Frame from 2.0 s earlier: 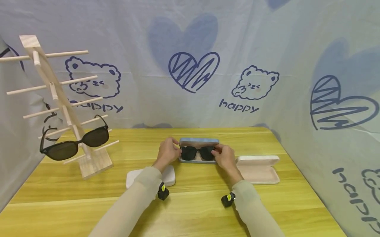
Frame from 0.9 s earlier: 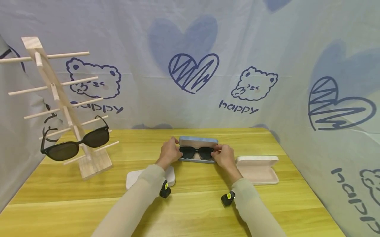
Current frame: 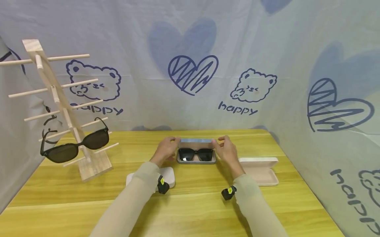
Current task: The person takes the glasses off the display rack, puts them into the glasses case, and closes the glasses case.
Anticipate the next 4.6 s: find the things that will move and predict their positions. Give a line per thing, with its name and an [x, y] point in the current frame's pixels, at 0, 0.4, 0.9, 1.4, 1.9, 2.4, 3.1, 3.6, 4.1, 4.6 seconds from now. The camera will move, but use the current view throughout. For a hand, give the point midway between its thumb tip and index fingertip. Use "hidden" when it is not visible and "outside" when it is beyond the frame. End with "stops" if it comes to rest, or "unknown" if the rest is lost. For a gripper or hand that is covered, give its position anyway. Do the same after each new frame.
left hand: [178, 137] [182, 140] [183, 143] [182, 146] [182, 151] [181, 151] [176, 143] [166, 140] [151, 140] [138, 138]
right hand: [213, 139] [210, 140] [210, 144] [210, 148] [210, 150] [209, 150] [201, 140] [187, 136] [172, 135] [162, 134]

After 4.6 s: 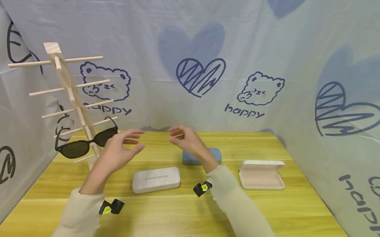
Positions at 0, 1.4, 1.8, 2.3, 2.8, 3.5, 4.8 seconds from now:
black sunglasses: [91, 142] [91, 142] [91, 142] [92, 140] [105, 141] [131, 151] [168, 162]
left hand: [146, 138] [76, 137] [68, 136] [66, 137] [77, 136] [105, 145] [149, 152]
right hand: [169, 134] [126, 129] [118, 128] [119, 124] [130, 123] [152, 135] [184, 147]

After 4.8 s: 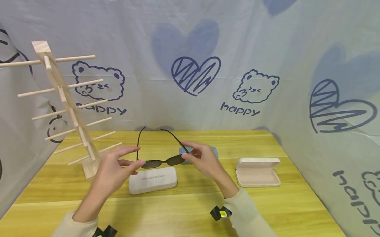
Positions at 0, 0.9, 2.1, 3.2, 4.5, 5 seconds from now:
black sunglasses: [164, 162] [165, 164] [168, 166] [194, 170] [252, 175] [258, 174]
left hand: [144, 153] [146, 154] [153, 158] [179, 165] [230, 170] [235, 167]
right hand: [180, 147] [179, 154] [183, 154] [207, 159] [261, 164] [268, 166]

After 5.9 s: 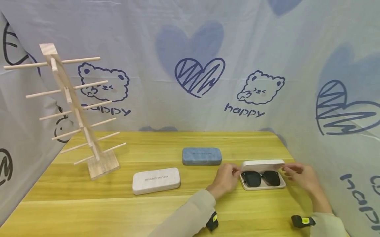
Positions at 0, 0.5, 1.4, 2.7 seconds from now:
left hand: [237, 167] [241, 158] [243, 161] [243, 176]
right hand: [277, 166] [279, 160] [276, 161] [274, 175]

